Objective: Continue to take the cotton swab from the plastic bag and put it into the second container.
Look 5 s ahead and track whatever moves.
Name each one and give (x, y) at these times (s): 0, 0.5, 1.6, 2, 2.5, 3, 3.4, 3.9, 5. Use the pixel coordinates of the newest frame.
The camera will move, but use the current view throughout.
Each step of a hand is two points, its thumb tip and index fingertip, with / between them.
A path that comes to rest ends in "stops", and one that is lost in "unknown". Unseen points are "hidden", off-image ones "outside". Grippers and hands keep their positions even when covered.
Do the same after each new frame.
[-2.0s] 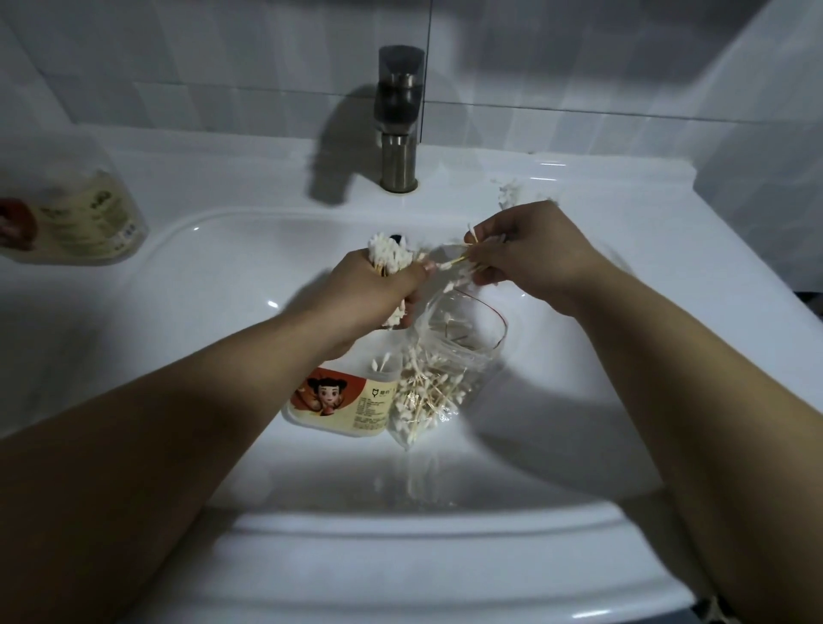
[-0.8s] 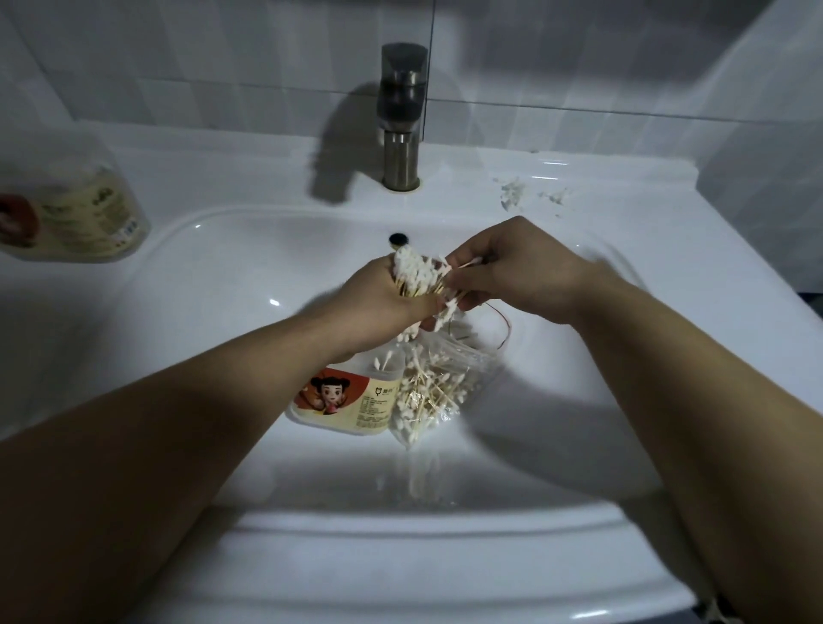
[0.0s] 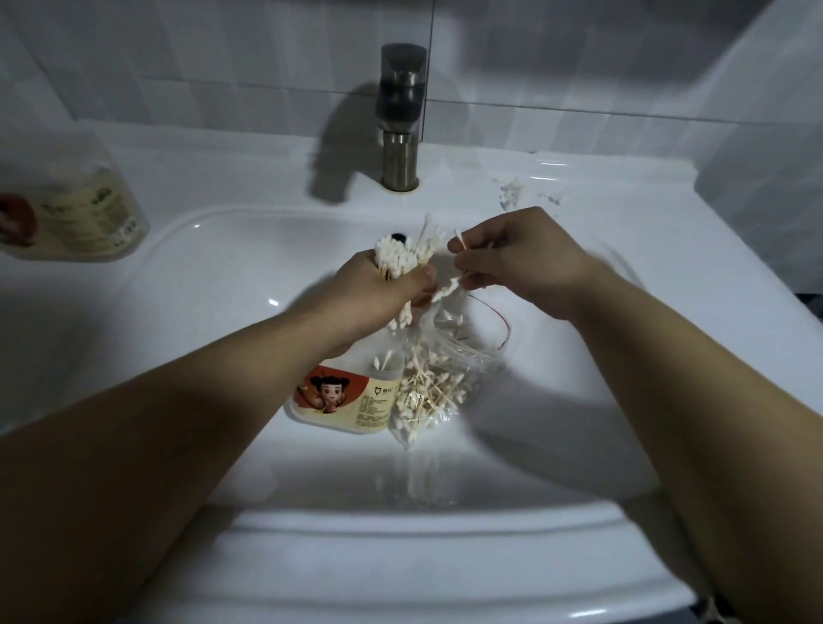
thick bundle of cotton swabs: (400, 275) (403, 280) (395, 272) (403, 288) (398, 282) (398, 284) (392, 281) (392, 283) (418, 299)
left hand: (434, 267)/(432, 274) (429, 290)/(436, 291) (427, 264)/(428, 260) (437, 294)/(440, 293) (431, 284)/(439, 278) (426, 288)/(435, 283) (427, 274)/(440, 278) (426, 276)/(441, 279) (451, 325)/(453, 301)
right hand: (464, 263)/(457, 255) (456, 239)/(456, 248) (445, 235)/(434, 244) (441, 226)/(424, 204) (426, 222)/(411, 196) (414, 237)/(406, 253) (389, 331)/(397, 227) (386, 329)/(397, 230) (402, 241)/(403, 263)

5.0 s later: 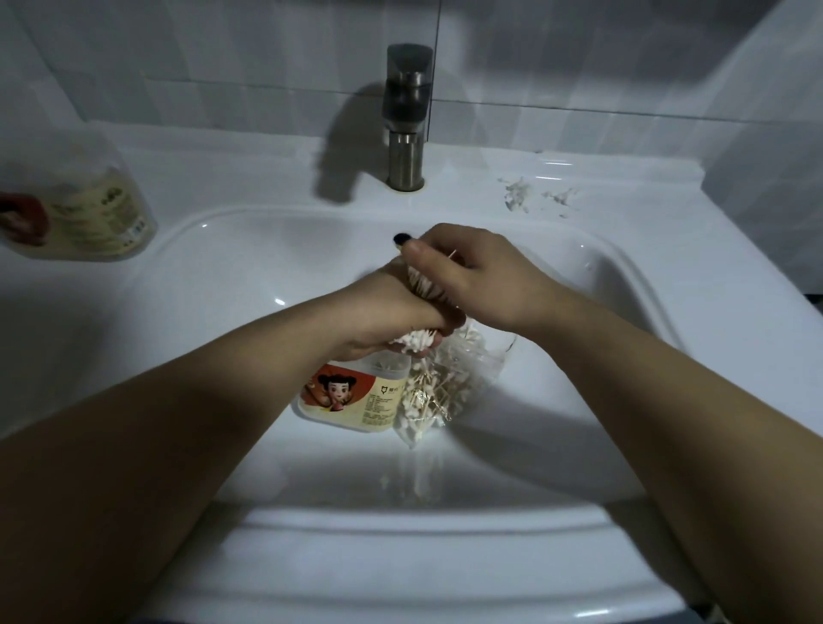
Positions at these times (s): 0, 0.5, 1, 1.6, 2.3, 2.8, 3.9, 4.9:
thick bundle of cotton swabs: (423, 299) (426, 298) (439, 270) (392, 294) (376, 350) (371, 368) (387, 363) (387, 363)
left hand: (456, 325)/(459, 301) (443, 334)/(428, 251) (396, 201)/(427, 232) (373, 223)/(399, 229) (325, 340)/(334, 286) (333, 341)/(347, 266) (343, 316)/(349, 264) (394, 337)/(411, 343)
right hand: (408, 241)/(409, 263) (399, 242)/(409, 285) (442, 213)/(444, 250) (402, 243)/(411, 269) (368, 312)/(387, 325) (355, 333)/(375, 328) (400, 301)/(391, 275) (436, 358)/(447, 367)

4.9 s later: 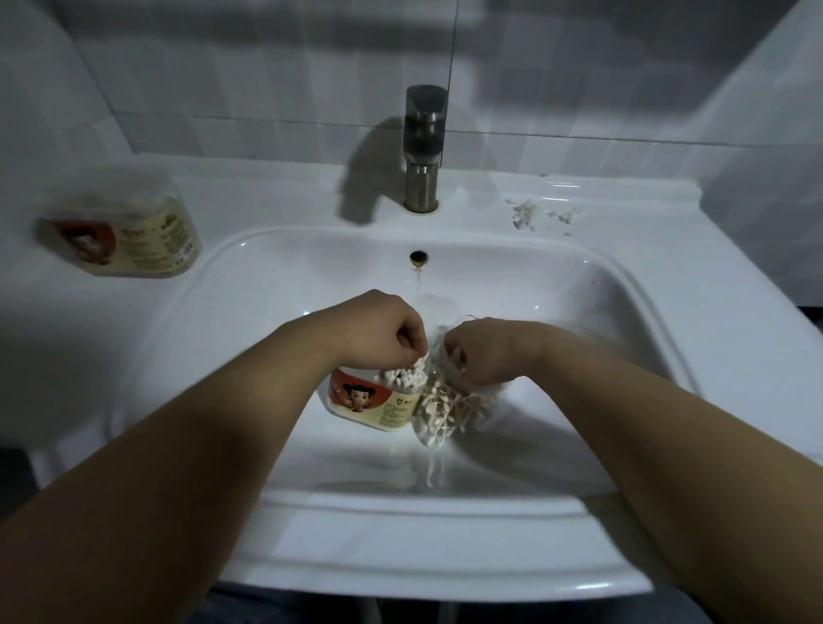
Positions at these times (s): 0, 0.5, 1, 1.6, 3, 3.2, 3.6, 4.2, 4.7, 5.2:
clear plastic bag of cotton swabs: (454, 396) (454, 396) (455, 370) (455, 363) (460, 361) (459, 361) (461, 362) (461, 358) (472, 353) (469, 355)
thin bundle of cotton swabs: hidden hidden hidden (467, 320) (475, 294) (471, 304) (471, 307) (477, 292) (472, 268) (453, 286)
left hand: (412, 346)/(427, 351) (421, 328)/(437, 332) (456, 318)/(452, 301) (424, 315)/(442, 317) (424, 305)/(439, 299) (430, 304)/(443, 298) (426, 301)/(433, 296) (425, 305)/(447, 293) (441, 284)/(444, 238) (463, 303)/(470, 277)
right hand: (450, 366)/(460, 374) (479, 368)/(476, 383) (477, 331)/(468, 345) (466, 327)/(455, 342) (470, 305)/(450, 303) (466, 313)/(443, 302) (463, 320)/(442, 318) (470, 304)/(450, 301) (481, 272)/(471, 265) (449, 281)/(446, 286)

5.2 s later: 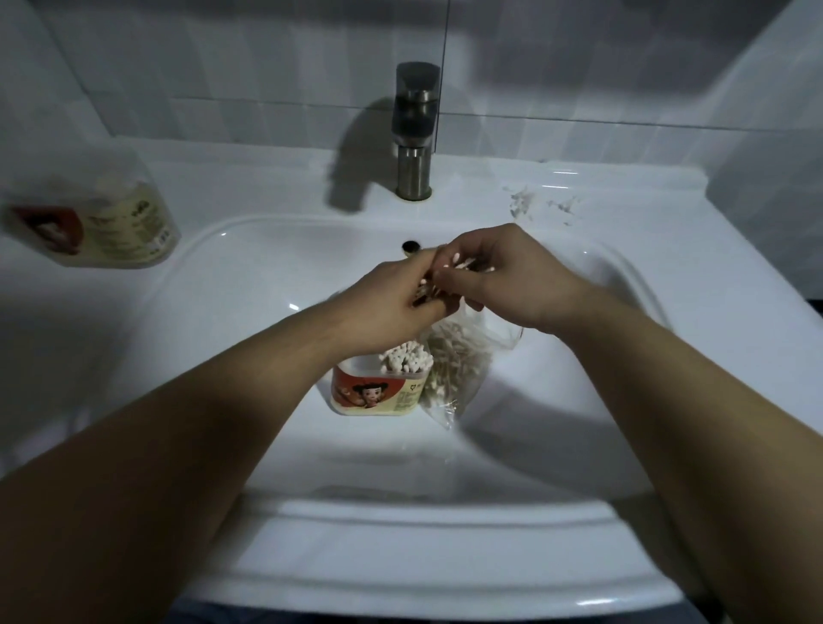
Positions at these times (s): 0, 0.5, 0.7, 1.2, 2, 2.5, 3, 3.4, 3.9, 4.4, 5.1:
clear plastic bag of cotton swabs: (459, 358) (459, 358) (459, 358) (459, 358) (459, 358) (459, 358) (459, 358) (459, 358) (459, 358) (438, 370) (456, 357)
thin bundle of cotton swabs: (445, 278) (440, 279) (436, 264) (422, 259) (423, 268) (421, 277) (409, 277) (410, 278) (410, 278) (414, 277) (420, 277)
left hand: (455, 297)/(464, 269) (443, 286)/(449, 308) (435, 273)/(442, 296) (427, 267)/(441, 287) (429, 279)/(446, 287) (429, 290)/(437, 289) (424, 272)/(430, 283) (424, 269)/(429, 281) (426, 267)/(430, 278) (432, 271)/(432, 286) (433, 276)/(431, 290)
right hand: (440, 273)/(438, 278) (461, 240)/(455, 258) (491, 248)/(458, 240) (476, 245)/(456, 204) (455, 255)/(431, 218) (446, 273)/(416, 242) (498, 255)/(473, 267) (483, 312)/(467, 320) (454, 347)/(445, 345) (457, 336)/(463, 342) (474, 322)/(458, 324)

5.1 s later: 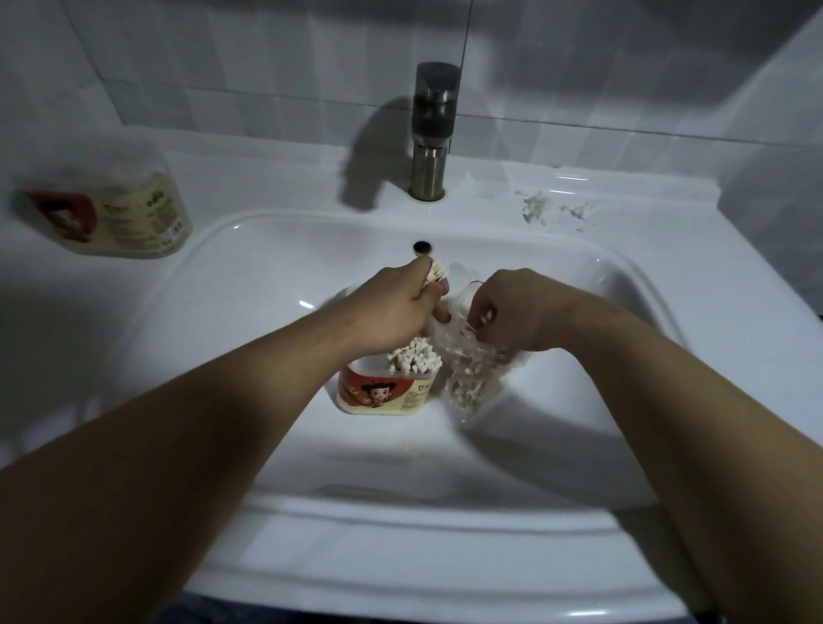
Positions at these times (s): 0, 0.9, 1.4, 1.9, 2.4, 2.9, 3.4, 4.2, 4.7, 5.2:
clear plastic bag of cotton swabs: (473, 359) (475, 360) (473, 345) (472, 335) (474, 332) (477, 340) stops
thin bundle of cotton swabs: (432, 278) (442, 276) (439, 289) (429, 267) (414, 249) (431, 270) (402, 240) (428, 257) (425, 265) (429, 273)
left hand: (445, 277)/(443, 291) (456, 278)/(450, 293) (449, 291)/(431, 309) (435, 264)/(437, 269) (429, 240)/(443, 255) (441, 270)/(451, 287) (419, 217)/(437, 244) (448, 252)/(452, 268) (443, 260)/(450, 285) (446, 265)/(451, 297)
right hand: (484, 325)/(467, 326) (477, 332)/(472, 329) (486, 290)/(480, 285) (493, 266)/(489, 262) (509, 225)/(498, 221) (524, 215)/(507, 209) (498, 231)/(489, 225) (474, 253)/(469, 247) (472, 261)/(466, 258) (459, 269)/(452, 262)

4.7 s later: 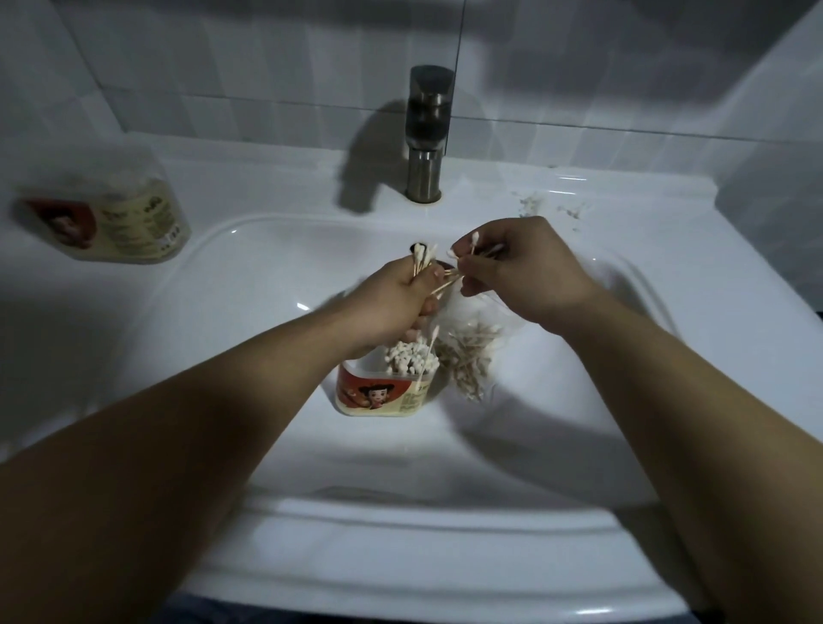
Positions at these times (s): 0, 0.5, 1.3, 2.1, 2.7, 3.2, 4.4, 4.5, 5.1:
thin bundle of cotton swabs: (422, 268) (426, 275) (418, 274) (405, 270) (427, 270) (432, 274) (425, 272) (422, 281) (418, 285)
left hand: (439, 262)/(446, 287) (442, 267)/(448, 298) (434, 273)/(436, 289) (417, 269)/(430, 278) (450, 271)/(457, 284) (446, 275)/(453, 297) (441, 268)/(449, 287) (441, 266)/(450, 286) (438, 281)/(456, 290)
right hand: (468, 263)/(462, 259) (455, 271)/(448, 264) (471, 254)/(471, 248) (501, 252)/(500, 246) (449, 265)/(454, 254) (467, 245)/(450, 232) (454, 257)/(448, 229) (449, 259)/(434, 230) (412, 343)/(417, 226)

